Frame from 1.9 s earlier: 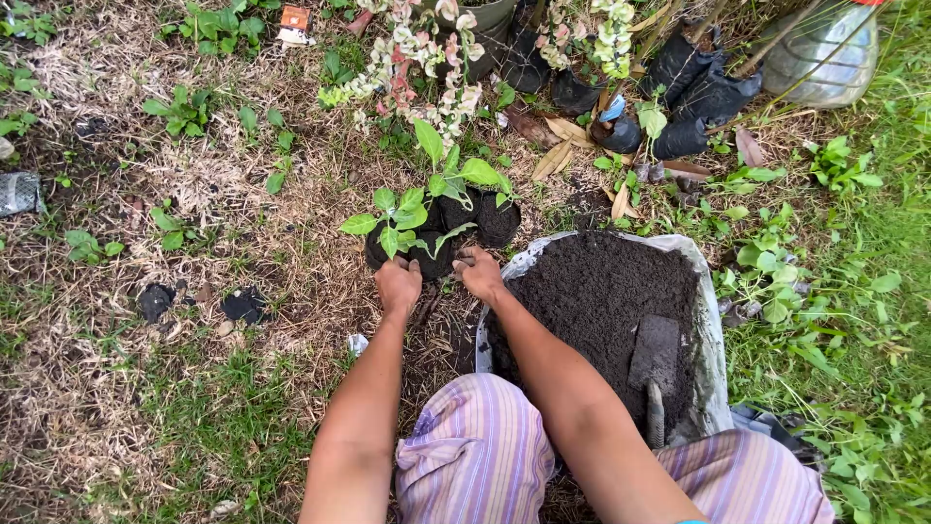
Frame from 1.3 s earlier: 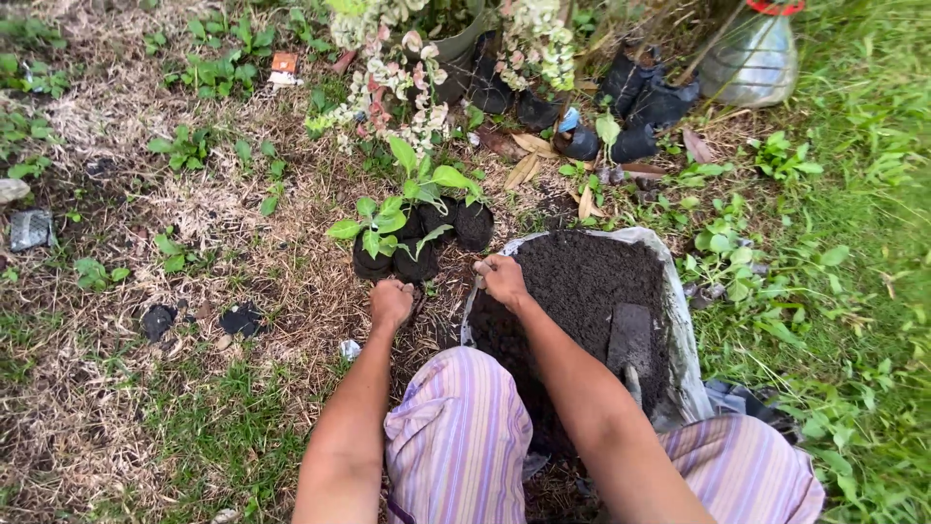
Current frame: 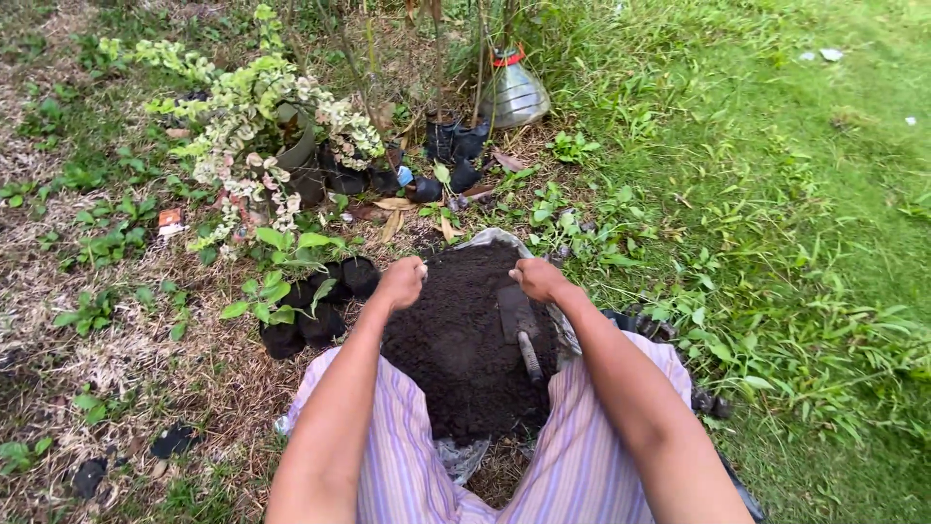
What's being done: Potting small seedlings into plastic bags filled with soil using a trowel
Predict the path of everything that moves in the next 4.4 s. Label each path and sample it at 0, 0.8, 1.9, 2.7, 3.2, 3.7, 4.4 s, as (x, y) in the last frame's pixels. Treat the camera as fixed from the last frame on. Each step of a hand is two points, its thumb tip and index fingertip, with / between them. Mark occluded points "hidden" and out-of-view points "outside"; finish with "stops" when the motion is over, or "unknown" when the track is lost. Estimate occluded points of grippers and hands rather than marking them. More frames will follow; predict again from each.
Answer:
black plastic planting bag: hidden hidden hidden (601, 323) (600, 316) (615, 307) (575, 218)
left hand: (423, 267)/(419, 274) (400, 279)/(382, 286) (619, 283)/(604, 289) (603, 322)/(596, 305) (613, 308)/(608, 296) (617, 280)/(614, 269) (559, 230)/(552, 216)
right hand: (509, 272)/(520, 276) (488, 235)/(493, 231) (615, 308)/(618, 322) (584, 342)/(608, 338) (589, 345)/(598, 344) (607, 335)/(617, 337) (566, 251)/(568, 237)

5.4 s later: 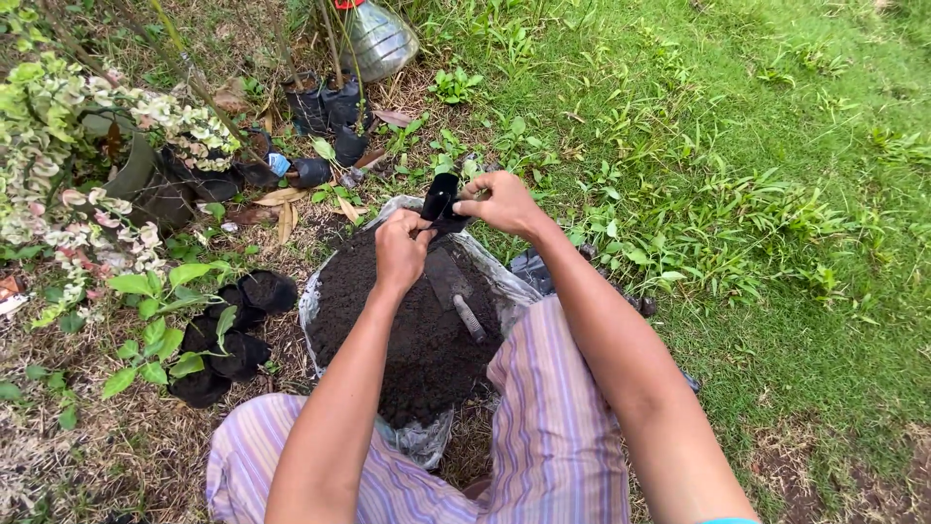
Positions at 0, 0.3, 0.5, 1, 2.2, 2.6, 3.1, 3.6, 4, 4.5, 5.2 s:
black plastic planting bag: (444, 205) (426, 207) (412, 215) (401, 249) (396, 270) (400, 266) (402, 270) (401, 278) (397, 271) (390, 247) (392, 250)
left hand: (431, 232)/(430, 226) (411, 238)/(409, 229) (388, 251)/(385, 243) (371, 282)/(382, 266) (380, 272)/(377, 286) (377, 266)/(387, 284) (398, 272)/(400, 268) (396, 276)/(398, 275) (379, 267)/(385, 271) (345, 256)/(360, 262) (361, 260)/(365, 264)
right hand: (459, 210)/(466, 207) (443, 207)/(450, 202) (438, 213)/(445, 217) (419, 245)/(429, 247) (416, 258)/(405, 254) (406, 259)/(399, 253) (403, 269)/(396, 264) (404, 273)/(401, 272) (408, 257)/(404, 259) (424, 230)/(416, 236) (419, 235)/(417, 244)

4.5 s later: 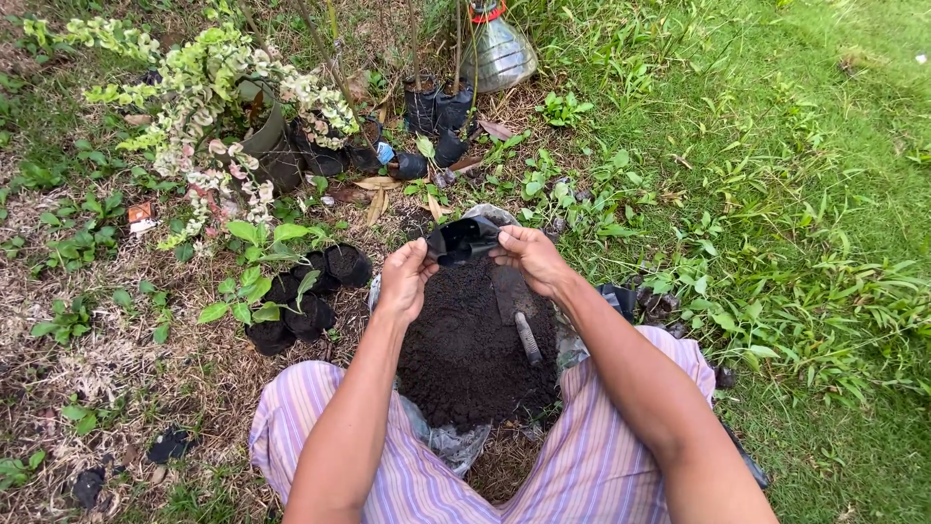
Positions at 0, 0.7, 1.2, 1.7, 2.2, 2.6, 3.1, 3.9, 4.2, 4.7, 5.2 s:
black plastic planting bag: (464, 240) (465, 244) (461, 240) (463, 243) (466, 245) (466, 247) (460, 258) (460, 269) (446, 265) stops
metal hand trowel: (518, 313) (518, 313) (518, 313) (518, 313) (518, 313) (518, 313) (518, 313) (518, 313) (518, 313) (508, 293) (514, 291)
left hand: (422, 240)/(433, 248) (435, 246)/(438, 251) (420, 240)/(429, 249) (408, 237)/(425, 243) (427, 245)/(431, 252) (417, 238)/(419, 246) (438, 263)/(426, 273) (440, 267)/(436, 277) (426, 263)/(421, 273) stops
right hand: (499, 232)/(490, 236) (494, 234)/(490, 242) (495, 237)/(490, 248) (506, 232)/(493, 242) (502, 230)/(495, 238) (501, 232)/(495, 243) (490, 241)/(487, 254) (478, 249)/(492, 250) (503, 305)/(521, 290) (521, 342)/(533, 318) (531, 317)/(537, 311)

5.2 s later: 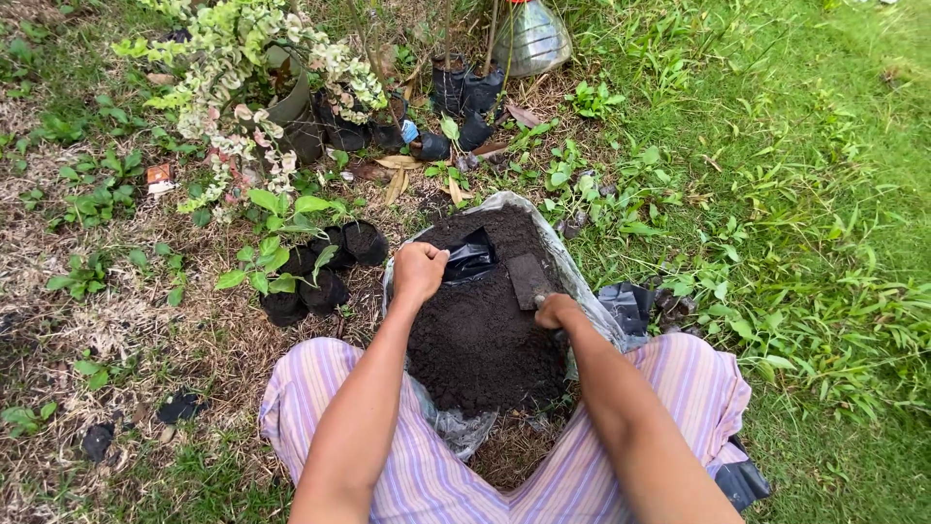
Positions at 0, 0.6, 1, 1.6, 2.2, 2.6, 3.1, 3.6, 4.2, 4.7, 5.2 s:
black plastic planting bag: (467, 258) (466, 258) (469, 260) (466, 259) (467, 257) (464, 260) (468, 259) (464, 258) (464, 259) (457, 279) (458, 295)
metal hand trowel: (535, 293) (549, 296) (541, 345) (515, 351) (517, 331) (521, 298) (529, 323) (514, 311) (523, 302) (534, 282) (539, 258)
left hand: (447, 252)/(442, 262) (445, 254)/(441, 264) (448, 253)/(442, 261) (445, 254)/(441, 263) (445, 252)/(441, 263) (443, 256)/(443, 266) (446, 253)/(442, 262) (443, 253)/(440, 262) (442, 253)/(439, 262) (442, 272)/(437, 277) (444, 286)/(438, 288)
right hand: (543, 315)/(550, 310) (575, 282)/(581, 269) (561, 332)/(562, 321) (527, 341)/(525, 318) (531, 309)/(531, 293) (543, 287)/(545, 268) (558, 321)/(547, 305) (535, 303)/(531, 296) (534, 270)/(535, 272) (556, 261)/(560, 255) (560, 254)/(573, 249)

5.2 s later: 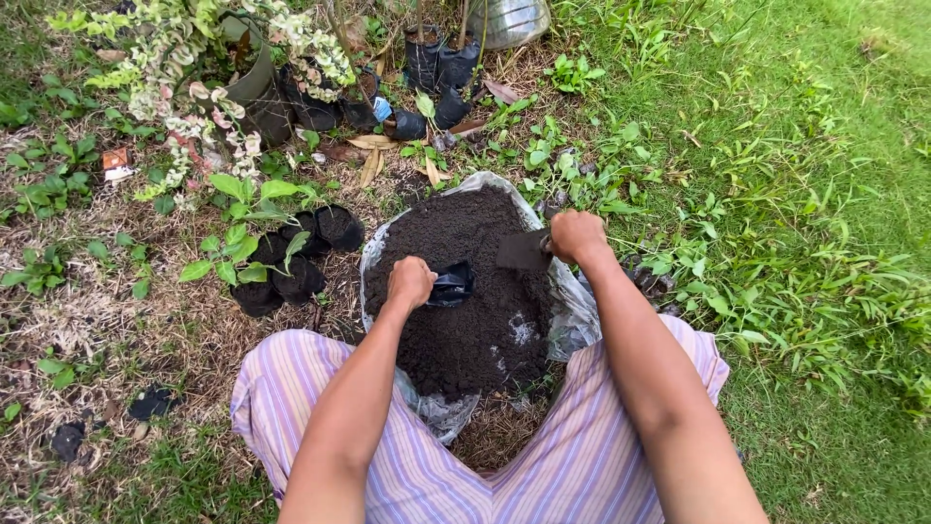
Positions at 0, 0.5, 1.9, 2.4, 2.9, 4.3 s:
metal hand trowel: (535, 247) (532, 257) (528, 275) (524, 252) (494, 258) (479, 253)
right hand: (552, 241)/(565, 235) (560, 264)/(560, 255) (539, 273)/(560, 268) (538, 257)/(556, 245) (521, 270)/(529, 248) (529, 257)/(515, 241)

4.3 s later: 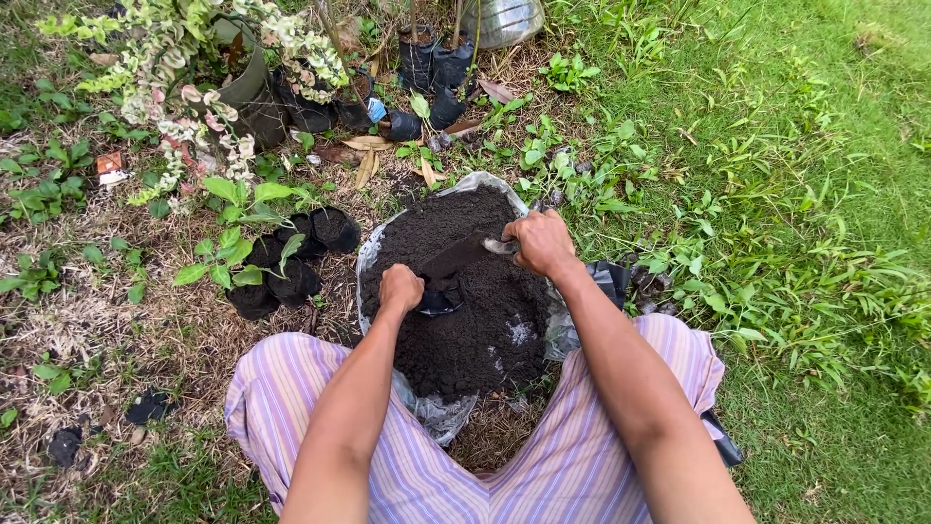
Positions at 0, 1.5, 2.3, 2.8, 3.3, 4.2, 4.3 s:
metal hand trowel: (473, 252) (525, 261) (511, 279) (521, 253) (532, 240) (480, 264) (476, 263)
right hand: (523, 254)/(508, 239) (545, 264)/(550, 259) (526, 281)/(544, 276) (535, 261)/(543, 256) (545, 255)/(554, 240) (507, 275)/(506, 253) (506, 276)/(505, 253)

